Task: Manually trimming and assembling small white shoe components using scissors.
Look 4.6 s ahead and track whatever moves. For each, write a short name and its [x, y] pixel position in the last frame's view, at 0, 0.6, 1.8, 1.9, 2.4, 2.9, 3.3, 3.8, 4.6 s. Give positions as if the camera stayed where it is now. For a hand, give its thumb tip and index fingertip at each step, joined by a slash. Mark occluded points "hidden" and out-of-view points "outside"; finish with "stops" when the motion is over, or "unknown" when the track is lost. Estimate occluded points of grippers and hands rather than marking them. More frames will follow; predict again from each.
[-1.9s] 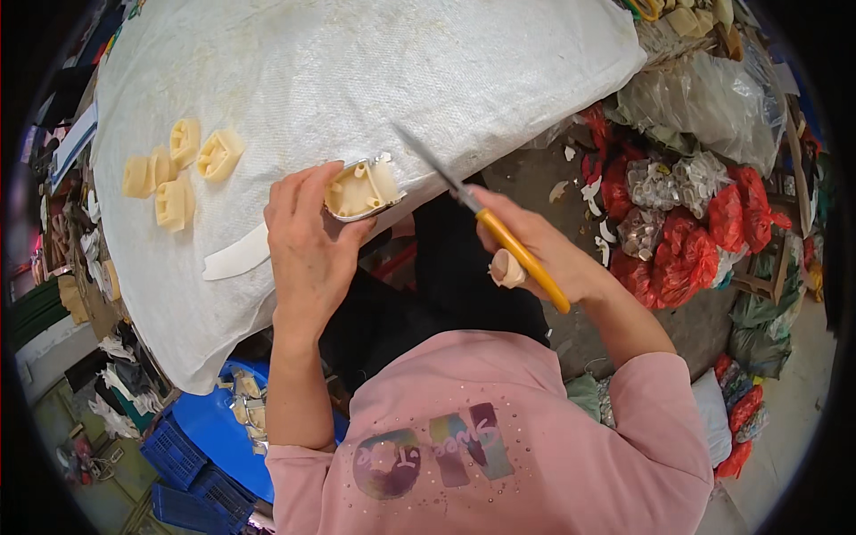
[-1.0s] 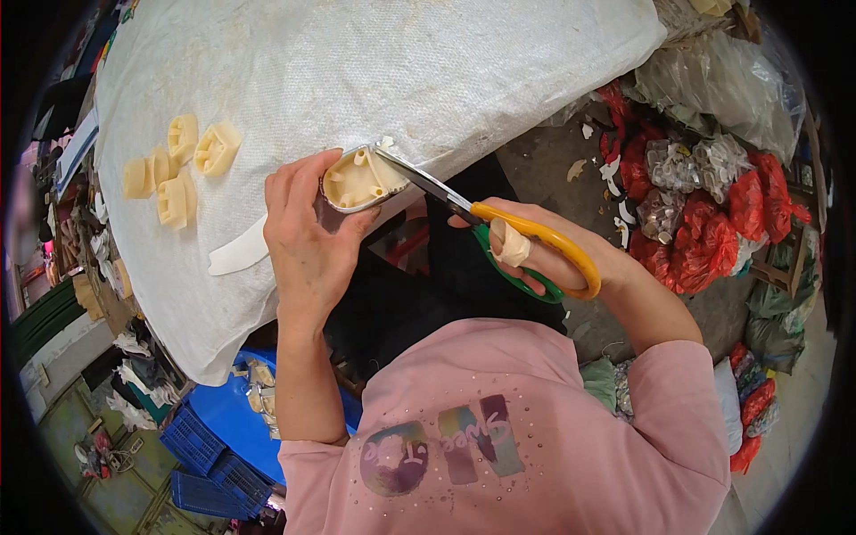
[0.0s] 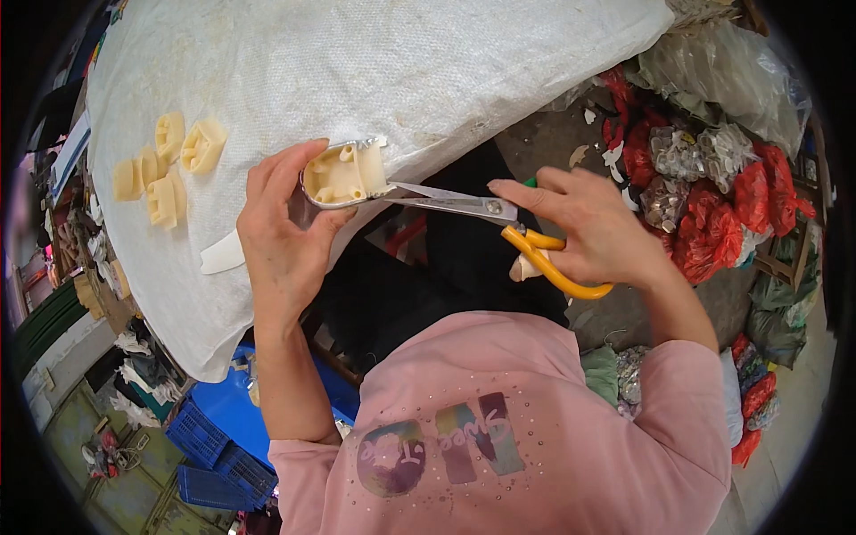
scissors with green and yellow handles: [500, 213] [488, 190] [548, 77] [633, 65] [490, 73] outside outside [485, 6] [493, 4]
cream plastic heel with silver covering: [344, 174] [339, 173] [348, 153] [346, 153] [346, 156] [353, 154] [358, 171] [350, 165] [349, 167]
left hand: [341, 208]/[318, 148] [338, 211]/[318, 146] [351, 186]/[313, 142] [353, 185]/[315, 139] [356, 183]/[320, 133] [358, 189]/[322, 137] [347, 200]/[332, 139] [342, 195]/[330, 134] [338, 202]/[336, 136]
right hand: [515, 271]/[501, 186] [528, 212]/[501, 160] [545, 144]/[500, 40] [556, 130]/[522, 20] [463, 120]/[436, 34] [407, 41]/outside [484, 19]/outside [489, 25]/outside [503, 16]/outside

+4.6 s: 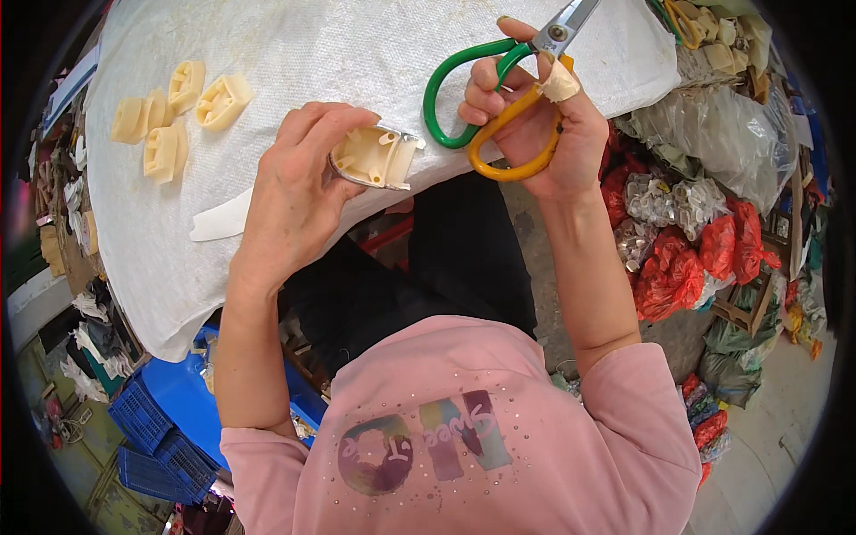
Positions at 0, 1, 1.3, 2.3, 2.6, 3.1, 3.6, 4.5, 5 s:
scissors with green and yellow handles: [547, 45] [520, 31] [494, 23] [483, 49] [538, 68] [515, 50] [521, 21] [531, 15] [531, 15]
cream plastic heel with silver covering: [373, 156] [375, 154] [372, 155] [381, 148] [350, 152] [239, 271] [215, 334] hidden hidden
left hand: [352, 189]/[371, 124] [352, 184]/[372, 118] [352, 183]/[373, 118] [366, 173]/[376, 114] [351, 188]/[334, 135] [273, 293]/[210, 263] [233, 341]/[203, 335] [221, 321]/[200, 311] [258, 274]/[240, 263]
right hand: [554, 58]/[501, 20] [538, 43]/[481, 13] [506, 34]/[452, 15] [464, 76]/[439, 31] [515, 86]/[493, 38] [494, 74]/[485, 21] [515, 41]/[518, 4] [295, 179]/[268, 158] [269, 221]/[260, 214]

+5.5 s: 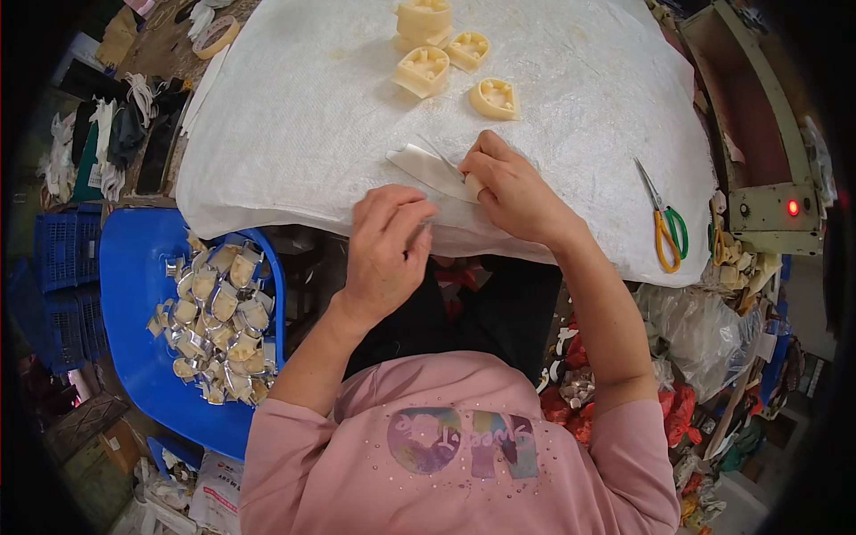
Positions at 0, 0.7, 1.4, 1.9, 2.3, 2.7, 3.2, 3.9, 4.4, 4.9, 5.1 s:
cream plastic heel block: [495, 99] [495, 99] [550, 127] [602, 204] [546, 278] [539, 286] [515, 273] [500, 263] [510, 259] [493, 284] [501, 278]
curved white and silver covering strip: [444, 166] [448, 174] [420, 164] [453, 211] [477, 240] [480, 250] [474, 254] [485, 260] [499, 263] [481, 295] [494, 277]
left hand: [422, 230]/[432, 209] [437, 158]/[468, 150] [398, 157]/[433, 137] [430, 205]/[461, 188] [479, 238]/[513, 222] [488, 250]/[522, 230] [479, 258]/[504, 235] [473, 262]/[476, 250] [481, 271]/[487, 232] [494, 277]/[510, 279] [496, 266]/[512, 275]
right hand: [483, 187]/[468, 177] [499, 191]/[485, 144] [547, 140]/[561, 109] [593, 225]/[614, 191] [540, 279]/[573, 262] [537, 282]/[566, 273] [517, 277]/[532, 257] [515, 295]/[510, 278] [519, 284]/[520, 265] [509, 312]/[503, 298] [516, 303]/[511, 284]

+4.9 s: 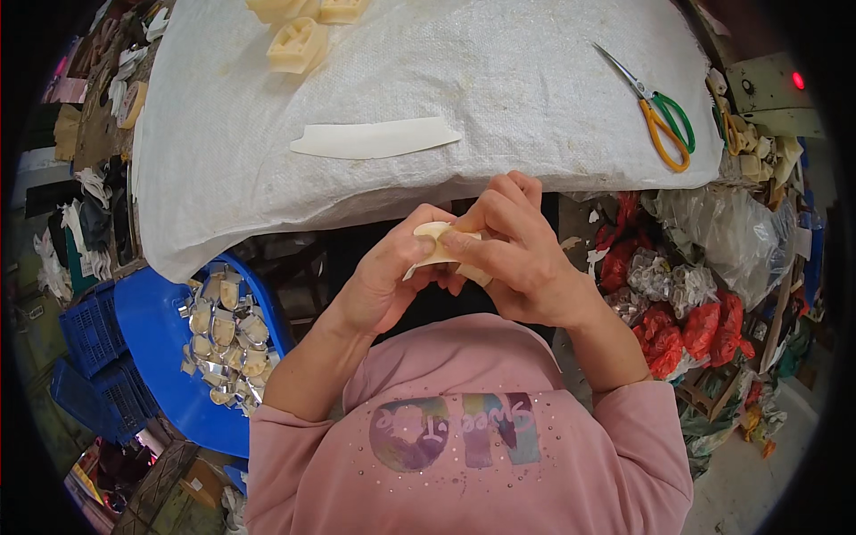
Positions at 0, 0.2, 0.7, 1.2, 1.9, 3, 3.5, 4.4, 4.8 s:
cream plastic heel block: [435, 242] [443, 232] [453, 240] [459, 255] [423, 210] [466, 246] [482, 267] [489, 248] [498, 268]
curved white and silver covering strip: [416, 261] [425, 236] [434, 230] [437, 251] [418, 173] [472, 227] [498, 241] [502, 226] [506, 232]
left hand: [425, 236]/[466, 228] [423, 222]/[466, 222] [436, 246]/[427, 230] [442, 237]/[432, 234] [407, 244]/[409, 240] [460, 281]/[457, 286] [457, 284]/[454, 293] [474, 246]/[462, 238] [486, 261]/[474, 251]
right hand: [471, 267]/[445, 257] [477, 255]/[450, 238] [477, 258]/[459, 231] [485, 264]/[463, 245] [452, 305]/[428, 238] [505, 245]/[479, 235] [502, 279]/[477, 203] [498, 240]/[501, 216] [504, 243]/[514, 232]

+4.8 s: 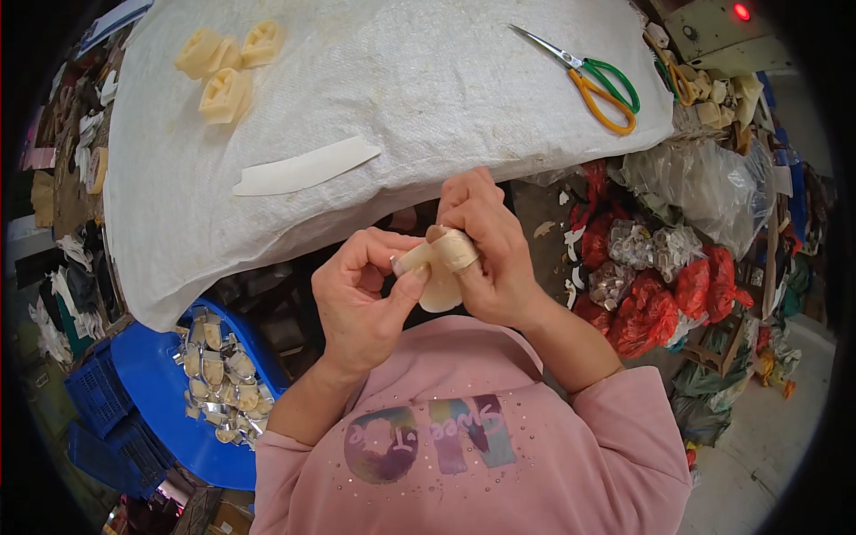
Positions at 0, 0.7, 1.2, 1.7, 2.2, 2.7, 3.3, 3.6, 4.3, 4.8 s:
cream plastic heel block: [433, 272] [419, 252] [430, 255] [402, 269] [400, 275] [428, 291] [400, 264] [375, 254] [380, 245] [402, 237]
curved white and silver covering strip: [435, 234] [439, 242] [423, 216] [398, 232] [389, 243] [457, 286] [394, 227] [364, 216] [370, 204] [427, 203]
left hand: [420, 267]/[407, 259] [407, 266]/[395, 266] [418, 286]/[418, 282] [391, 266]/[394, 198] [377, 248]/[385, 199] [345, 254]/[400, 188] [362, 229]/[377, 189] [324, 227]/[362, 210] [274, 237]/[370, 182] [430, 270]/[386, 200]
right hand: [436, 245]/[442, 233] [441, 248]/[408, 218] [450, 285]/[422, 195] [418, 298]/[400, 217] [415, 310]/[391, 217] [403, 253]/[399, 257] [406, 258]/[384, 202] [415, 258]/[373, 208] [444, 217]/[405, 186] [429, 242]/[419, 195]

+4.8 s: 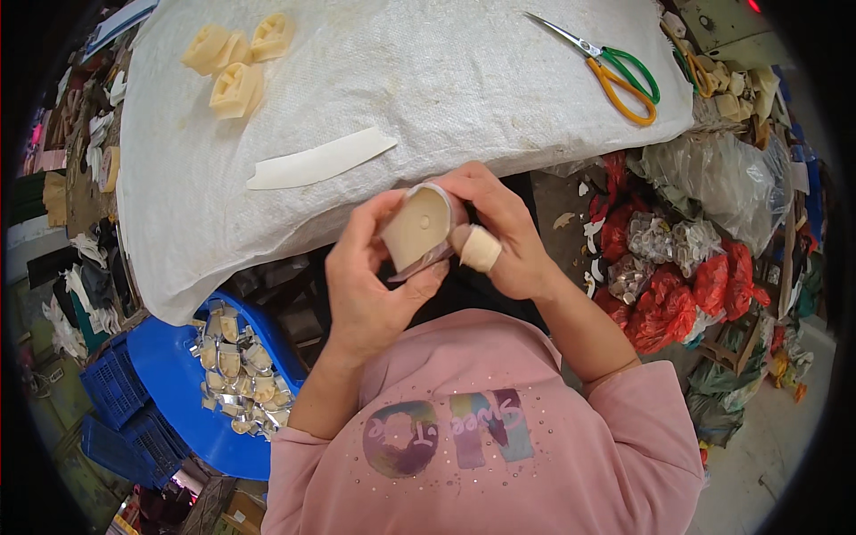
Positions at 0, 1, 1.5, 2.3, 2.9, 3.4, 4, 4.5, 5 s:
scissors with green and yellow handles: [595, 55] [595, 55] [595, 55] [595, 55] [595, 55] [595, 55] [627, 62] [649, 87] [642, 96]
cream plastic heel block: [417, 230] [431, 231] [422, 225] [377, 207] [385, 218] [424, 210] [469, 133] [451, 135] [448, 139]
curved white and silver covering strip: [443, 195] [426, 189] [425, 185] [366, 164] [367, 184] [415, 239] [468, 156] [445, 158] [444, 163]
left hand: [447, 263]/[401, 192] [444, 231]/[414, 196] [432, 235]/[421, 194] [329, 204]/[367, 155] [334, 231]/[366, 170] [438, 248]/[409, 167] [451, 163]/[461, 105] [435, 166]/[449, 105] [436, 170]/[448, 107]
right hand: [445, 235]/[434, 187] [449, 193]/[428, 184] [436, 224]/[423, 175] [454, 227]/[443, 180] [435, 243]/[437, 217] [528, 154]/[530, 125] [629, 107]/[633, 60] [622, 91]/[610, 54] [570, 90]/[565, 52]

